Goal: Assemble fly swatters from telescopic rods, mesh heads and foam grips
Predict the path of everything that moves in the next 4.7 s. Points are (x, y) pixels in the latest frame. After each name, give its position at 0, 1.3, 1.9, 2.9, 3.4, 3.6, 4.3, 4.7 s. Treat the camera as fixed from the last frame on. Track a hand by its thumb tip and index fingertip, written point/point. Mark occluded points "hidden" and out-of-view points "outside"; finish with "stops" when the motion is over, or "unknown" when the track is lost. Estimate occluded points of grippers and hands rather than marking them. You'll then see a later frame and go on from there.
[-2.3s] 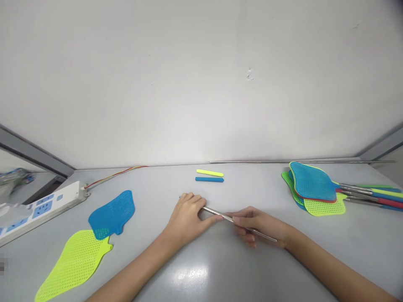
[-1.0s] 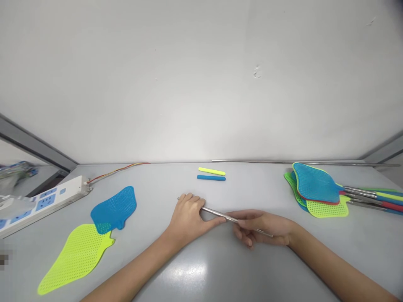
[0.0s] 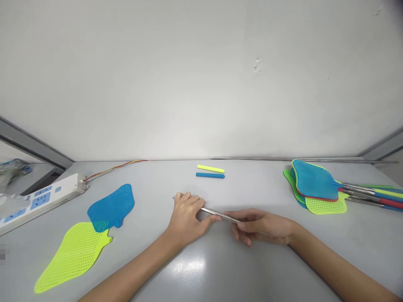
silver telescopic rod: (222, 216) (225, 220) (228, 220) stops
left hand: (212, 214)/(199, 219) (214, 218)/(208, 226) (218, 217)/(209, 226) (218, 216)/(209, 225) (217, 217)/(211, 225) (218, 217)/(211, 225) (224, 221)/(211, 224) (228, 228)/(211, 225)

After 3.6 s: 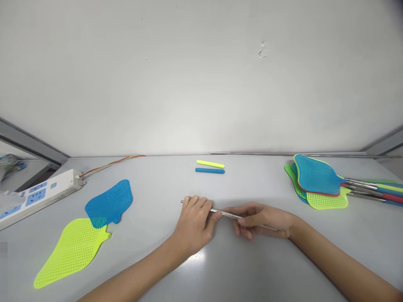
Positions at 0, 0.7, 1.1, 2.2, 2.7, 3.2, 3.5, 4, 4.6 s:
silver telescopic rod: (229, 214) (229, 215) (229, 215) (227, 220) (230, 223) (228, 214) (226, 213) (228, 214) (228, 216)
left hand: (218, 212)/(211, 220) (224, 216)/(211, 219) (228, 223)/(211, 220) (221, 219)/(214, 213) (224, 222)/(219, 220) (225, 215)/(208, 213) (217, 210)/(198, 214) (219, 212)/(203, 218) (219, 214)/(208, 221)
right hand: (241, 223)/(222, 213) (241, 224)/(223, 216) (242, 224)/(223, 216) (241, 228)/(222, 222) (242, 232)/(222, 226) (239, 223)/(223, 218) (239, 221)/(222, 212) (241, 223)/(223, 214) (241, 225)/(223, 217)

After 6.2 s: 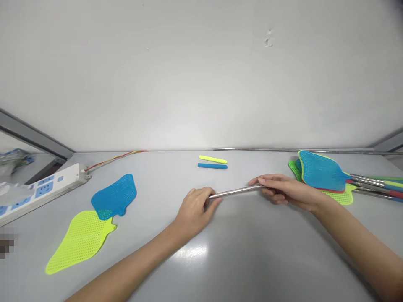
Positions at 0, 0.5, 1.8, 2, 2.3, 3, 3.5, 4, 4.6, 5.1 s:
silver telescopic rod: (234, 191) (241, 187) (258, 205) (258, 204) (264, 204) (260, 207) (256, 210) (255, 211) (253, 210) (246, 206)
left hand: (220, 199)/(215, 203) (220, 199)/(219, 204) (231, 223)/(228, 236) (231, 223)/(227, 236) (232, 222)/(227, 235) (231, 221)/(228, 237) (230, 221)/(228, 238) (230, 222)/(228, 237) (230, 219)/(228, 236) (225, 206)/(220, 224)
right hand: (261, 182)/(249, 186) (274, 170)/(263, 175) (272, 172)/(300, 184) (272, 171)/(299, 186) (284, 166)/(297, 188) (282, 170)/(292, 194) (276, 174)/(290, 199) (272, 178)/(289, 201) (268, 177)/(282, 200) (264, 198)/(273, 212)

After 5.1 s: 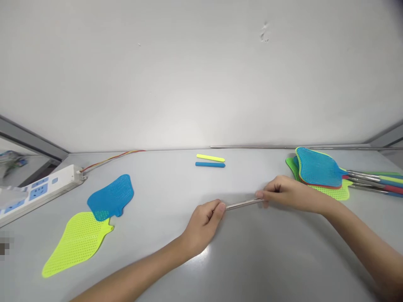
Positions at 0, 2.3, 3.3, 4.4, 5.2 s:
silver telescopic rod: (243, 204) (252, 208) (252, 209) (252, 207) (253, 214)
blue mesh swatter head: (111, 197) (114, 197) (116, 171) (190, 196) (201, 201)
left hand: (223, 205)/(217, 222) (131, 199)/(111, 179) (96, 149)/(109, 136) (192, 201)/(192, 196) (197, 200)/(203, 205)
right hand: (261, 196)/(271, 209) (246, 199)/(236, 207) (246, 199)/(235, 205) (246, 199)/(235, 203) (246, 202)/(234, 206)

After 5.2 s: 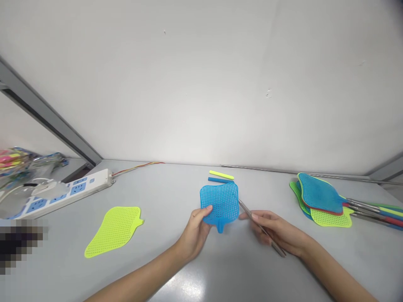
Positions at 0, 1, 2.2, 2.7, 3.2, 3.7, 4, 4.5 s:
silver telescopic rod: (261, 226) (247, 252) (249, 252) (248, 246) (249, 246) (249, 247) (252, 251) (255, 257)
blue mesh swatter head: (220, 205) (206, 189) (206, 190) (206, 189) (205, 190) (205, 190) (207, 192) (209, 195)
left hand: (212, 207)/(217, 212) (205, 203)/(219, 207) (211, 205)/(222, 216) (204, 200)/(219, 203) (204, 199)/(217, 201) (210, 202)/(217, 207) (215, 208)/(219, 217) (218, 214)/(223, 231)
right hand: (254, 215)/(243, 218) (244, 245)/(238, 246) (245, 248)/(238, 249) (245, 243)/(236, 245) (245, 242)/(236, 244) (245, 241)/(236, 243) (245, 243)/(237, 244) (247, 246)/(233, 242)

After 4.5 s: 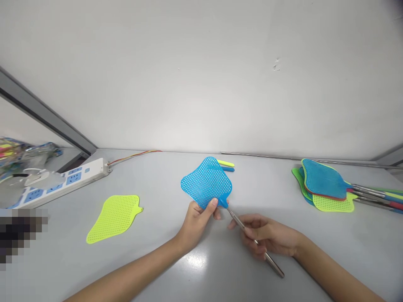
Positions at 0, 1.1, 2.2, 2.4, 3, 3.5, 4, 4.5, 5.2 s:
silver telescopic rod: (254, 242) (257, 235) (264, 242) (264, 243) (266, 245) (266, 245) (257, 238) (233, 219) (232, 193)
blue mesh swatter head: (207, 183) (208, 182) (200, 210) (201, 212) (200, 215) (201, 217) (195, 203) (177, 186) (181, 185)
left hand: (217, 201)/(221, 218) (194, 168)/(208, 169) (212, 202)/(218, 203) (213, 202)/(220, 194) (213, 201)/(218, 194) (213, 203)/(218, 206) (201, 192)/(209, 192) (185, 175)/(190, 167) (179, 169)/(183, 168)
right hand: (247, 232)/(232, 228) (246, 222)/(234, 226) (250, 240)/(238, 244) (250, 240)/(237, 244) (249, 242)/(235, 242) (250, 243)/(238, 246) (243, 228)/(230, 232) (246, 212)/(233, 217) (258, 193)/(246, 185)

